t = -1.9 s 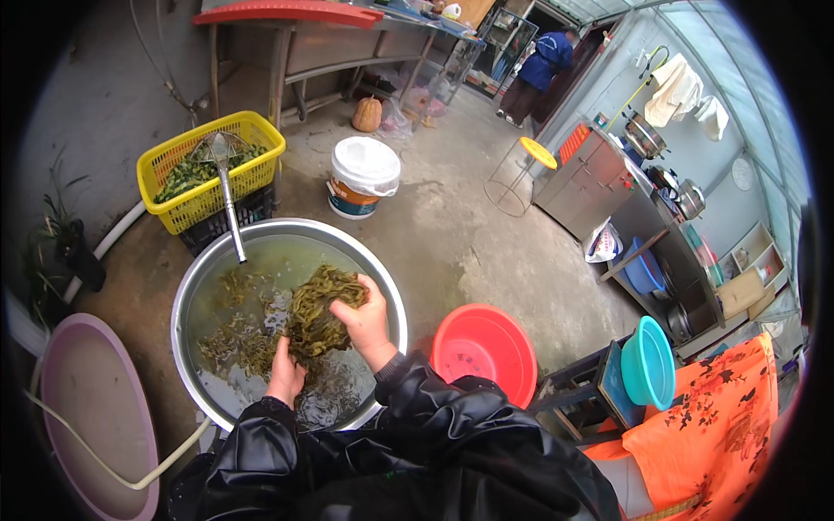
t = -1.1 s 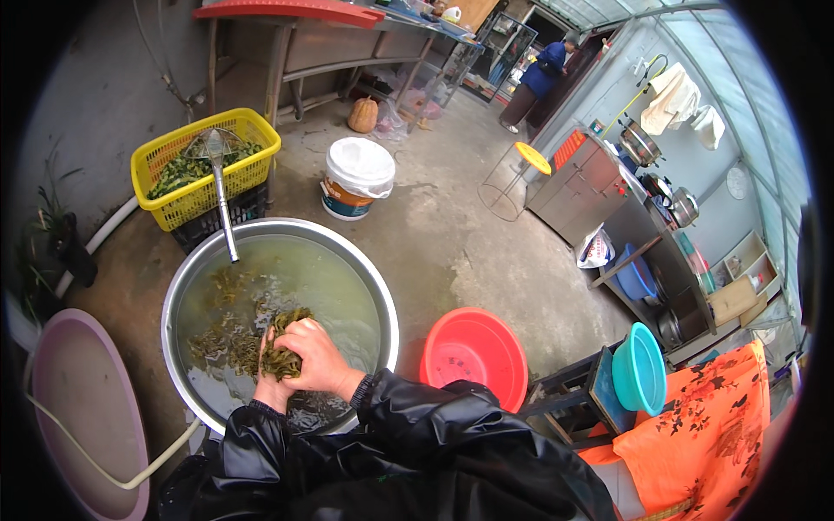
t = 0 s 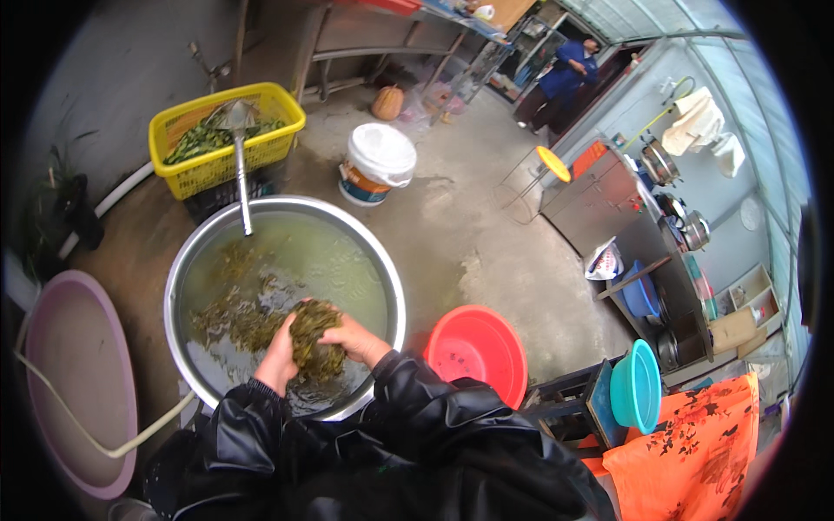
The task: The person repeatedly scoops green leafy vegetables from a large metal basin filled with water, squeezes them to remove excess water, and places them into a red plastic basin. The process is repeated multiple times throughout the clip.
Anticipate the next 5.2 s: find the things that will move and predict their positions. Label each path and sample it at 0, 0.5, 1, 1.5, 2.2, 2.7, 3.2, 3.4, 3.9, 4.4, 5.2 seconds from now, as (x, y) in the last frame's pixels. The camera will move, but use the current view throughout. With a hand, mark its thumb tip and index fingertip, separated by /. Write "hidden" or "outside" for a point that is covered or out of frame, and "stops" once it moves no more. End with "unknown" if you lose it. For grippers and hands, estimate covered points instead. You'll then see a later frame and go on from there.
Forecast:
bunch of wet leafy greens: (315, 339) (340, 299) (338, 298) (320, 318) (315, 320) (307, 322) (316, 342) (315, 345) (316, 334) (327, 301) (297, 322)
left hand: (296, 306)/(318, 308) (290, 311)/(308, 321) (287, 313)/(331, 313) (281, 297)/(294, 282) (305, 308)/(304, 298) (291, 301)/(296, 298) (313, 309)/(315, 306) (308, 313)/(307, 309) (299, 294)/(301, 290) (271, 301)/(314, 296) (279, 306)/(293, 298)
right hand: (318, 335)/(307, 300) (369, 279)/(347, 274) (362, 281)/(339, 276) (341, 297)/(327, 295) (315, 317)/(323, 297) (307, 317)/(319, 286) (324, 301)/(311, 307) (318, 307)/(309, 313) (329, 298)/(320, 299) (363, 278)/(350, 273) (280, 343)/(293, 292)

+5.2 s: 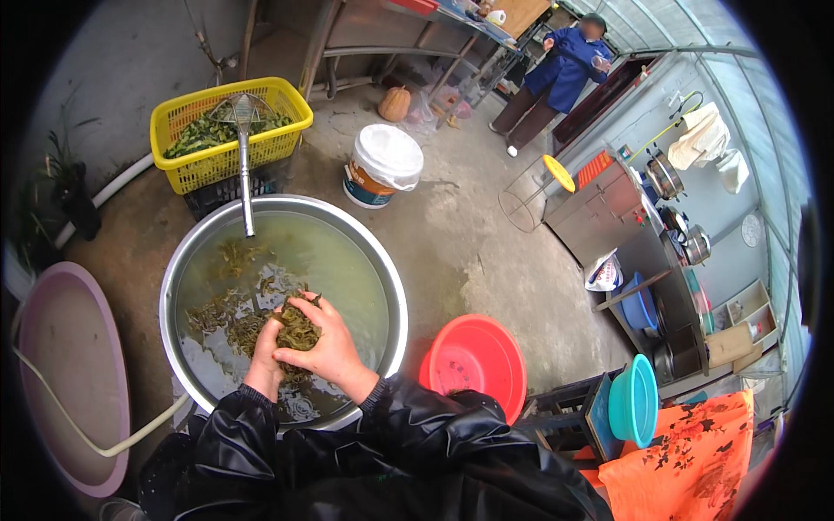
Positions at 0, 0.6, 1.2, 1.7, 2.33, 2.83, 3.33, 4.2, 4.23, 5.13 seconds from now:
bunch of wet leafy greens: (298, 330) (301, 341) (300, 341) (327, 324) (538, 317) (482, 391) (445, 335) stops
bunch of wet leafy greens: hidden hidden hidden hidden hidden hidden (248, 331) (278, 320) (276, 315) (268, 325)
left hand: (280, 312)/(294, 303) (275, 318)/(287, 316) (277, 321)/(286, 319) (276, 279)/(298, 286) (280, 301)/(279, 298) (260, 322)/(257, 318) (216, 341)/(193, 359) (252, 318)/(249, 310) (249, 314)/(245, 304) (235, 329)/(220, 316)
right hand: (280, 352)/(296, 299) (297, 334)/(308, 323) (300, 332)/(311, 323) (339, 298)/(333, 295) (557, 303)/(543, 294) (506, 369)/(498, 369) (376, 293)/(381, 300) (302, 293)/(303, 295) (305, 289)/(306, 291) (320, 327)/(312, 313)

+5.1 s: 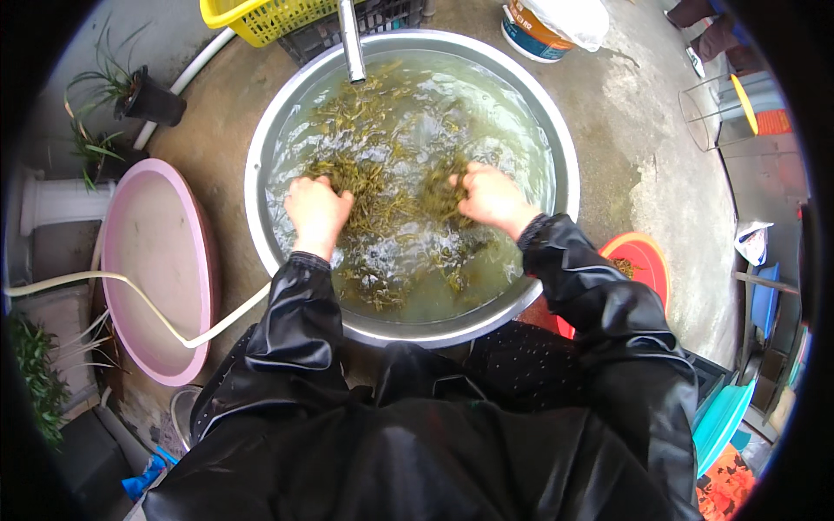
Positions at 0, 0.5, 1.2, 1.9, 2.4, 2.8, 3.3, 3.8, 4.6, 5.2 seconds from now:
bunch of wet leafy greens: (391, 195) (405, 233) (497, 147) (433, 202) (390, 202) (394, 204) (434, 111) (423, 161) (406, 228) (458, 139)
left hand: (346, 200)/(327, 184) (365, 250)/(356, 231) (360, 199)/(343, 187) (373, 236)/(359, 210) (332, 149)/(297, 156) (392, 163)/(384, 163) (401, 84)/(403, 40) (386, 167)/(369, 112) (355, 248)/(350, 228) (390, 248)/(373, 221)
right hand: (461, 208)/(453, 186) (454, 241)/(453, 228) (538, 153)/(532, 84) (441, 225)/(445, 172) (444, 159)/(473, 163) (398, 166)/(406, 181) (493, 81)/(473, 71) (474, 178)/(484, 173) (464, 217)/(459, 204) (494, 152)/(496, 92)

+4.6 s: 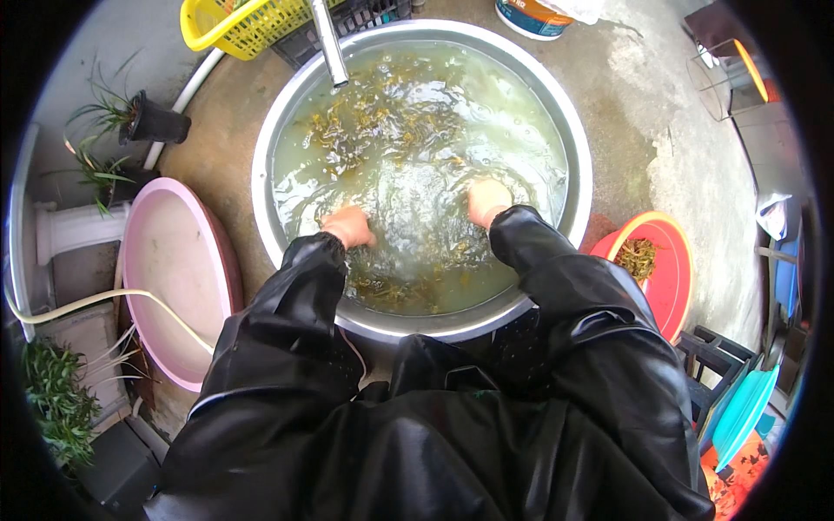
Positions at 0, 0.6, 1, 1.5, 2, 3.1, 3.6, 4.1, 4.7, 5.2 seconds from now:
bunch of wet leafy greens: (420, 221) (458, 134) (452, 173) (402, 207) (396, 185) (418, 209) (478, 195) (444, 210) (428, 233) (441, 245)
left hand: (369, 246)/(364, 226) (402, 244)/(384, 218) (368, 225)/(314, 203) (397, 243)/(378, 214) (379, 176)/(381, 150) (381, 268)/(368, 234) (392, 221)/(375, 204) (376, 189)/(446, 191) (377, 189)/(397, 170) (466, 249)/(460, 188)
right hand: (477, 206)/(471, 193) (484, 142)/(480, 78) (459, 176)/(462, 126) (422, 249)/(433, 222) (422, 181)/(410, 152) (466, 228)/(452, 186) (467, 193)/(468, 170) (464, 201)/(459, 177) (460, 210)/(434, 198) (482, 179)/(422, 185)

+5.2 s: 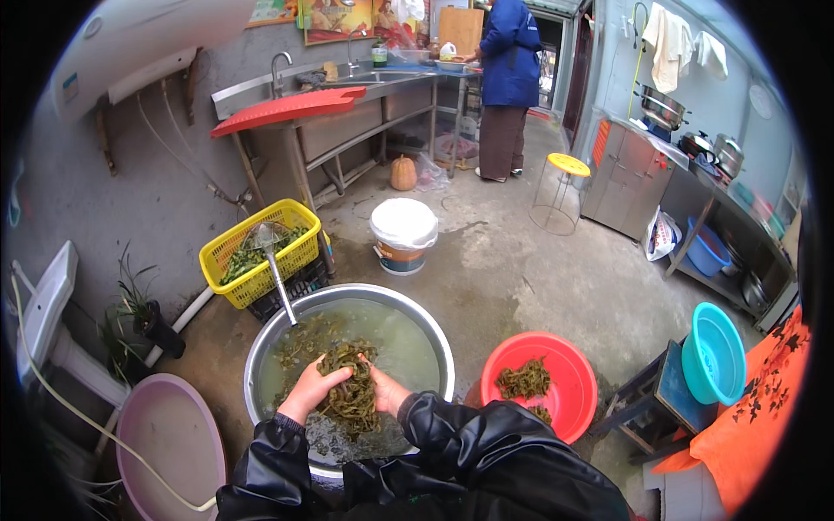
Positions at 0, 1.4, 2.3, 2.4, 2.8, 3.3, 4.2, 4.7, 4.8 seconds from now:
bunch of wet leafy greens: (348, 387) (335, 370) (346, 391) (346, 391) (350, 392) (348, 399) (349, 397) (349, 389) (350, 388)
left hand: (349, 373)/(346, 356) (300, 355)/(334, 349) (316, 366)/(329, 364) (316, 367)/(328, 366) (325, 367)/(335, 364) (332, 359)/(346, 370) (331, 355)/(344, 365) (335, 355)/(320, 353) (335, 356)/(320, 345)
right hand: (360, 354)/(337, 368) (336, 354)/(344, 333) (328, 369)/(339, 355) (328, 370)/(336, 356) (340, 362)/(337, 346) (346, 368)/(334, 378) (347, 367)/(334, 366) (345, 365)/(340, 358) (346, 364)/(342, 354)

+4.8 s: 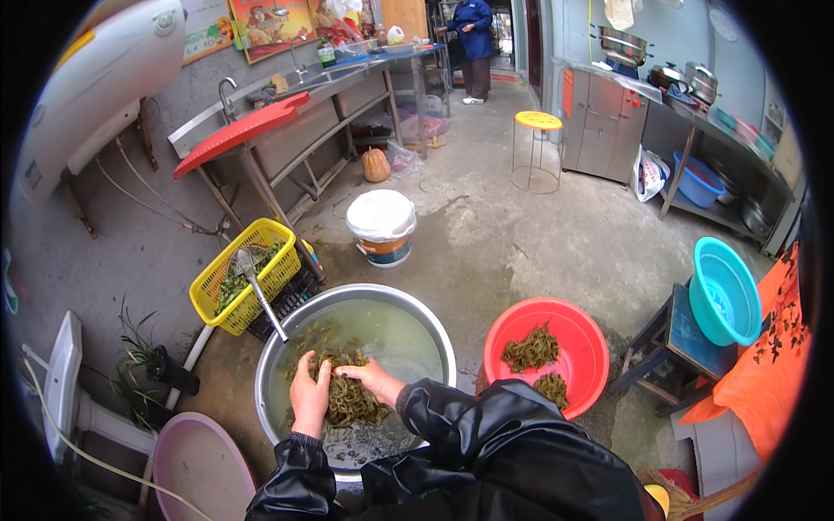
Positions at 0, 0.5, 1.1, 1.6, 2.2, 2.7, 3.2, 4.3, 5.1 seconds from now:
bunch of wet leafy greens: (348, 392) (354, 388) (342, 375) (331, 398) (343, 397) (350, 399) (352, 397) (348, 372) (341, 390)
left hand: (326, 364)/(311, 356) (329, 365)/(330, 346) (317, 389)/(365, 377) (297, 384)/(320, 371) (313, 387)/(329, 374) (321, 385)/(338, 377) (317, 376)/(333, 374) (300, 383)/(322, 364) (317, 383)/(330, 375)
right hand: (338, 370)/(335, 361) (338, 362)/(332, 355) (328, 364)/(337, 338) (325, 389)/(323, 372) (331, 375)/(335, 366) (336, 375)/(333, 383) (342, 372)/(336, 379) (354, 346)/(355, 343) (333, 389)/(345, 369)

